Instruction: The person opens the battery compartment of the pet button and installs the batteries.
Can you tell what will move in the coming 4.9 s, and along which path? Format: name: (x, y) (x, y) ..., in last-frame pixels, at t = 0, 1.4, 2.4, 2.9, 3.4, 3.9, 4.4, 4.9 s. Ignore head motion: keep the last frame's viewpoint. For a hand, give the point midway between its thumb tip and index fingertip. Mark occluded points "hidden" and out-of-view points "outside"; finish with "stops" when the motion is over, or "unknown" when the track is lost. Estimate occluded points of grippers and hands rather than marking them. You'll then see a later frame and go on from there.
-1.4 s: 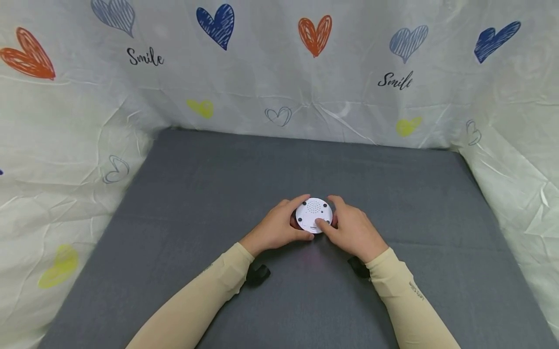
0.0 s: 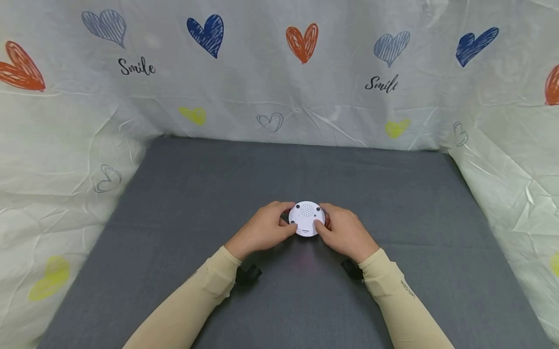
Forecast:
left hand: (279, 213) (278, 209) (282, 218) (281, 223) (281, 226) (281, 226) (260, 209) (243, 211)
right hand: (299, 213) (298, 210) (295, 210) (293, 215) (290, 217) (290, 219) (315, 215) (318, 220)

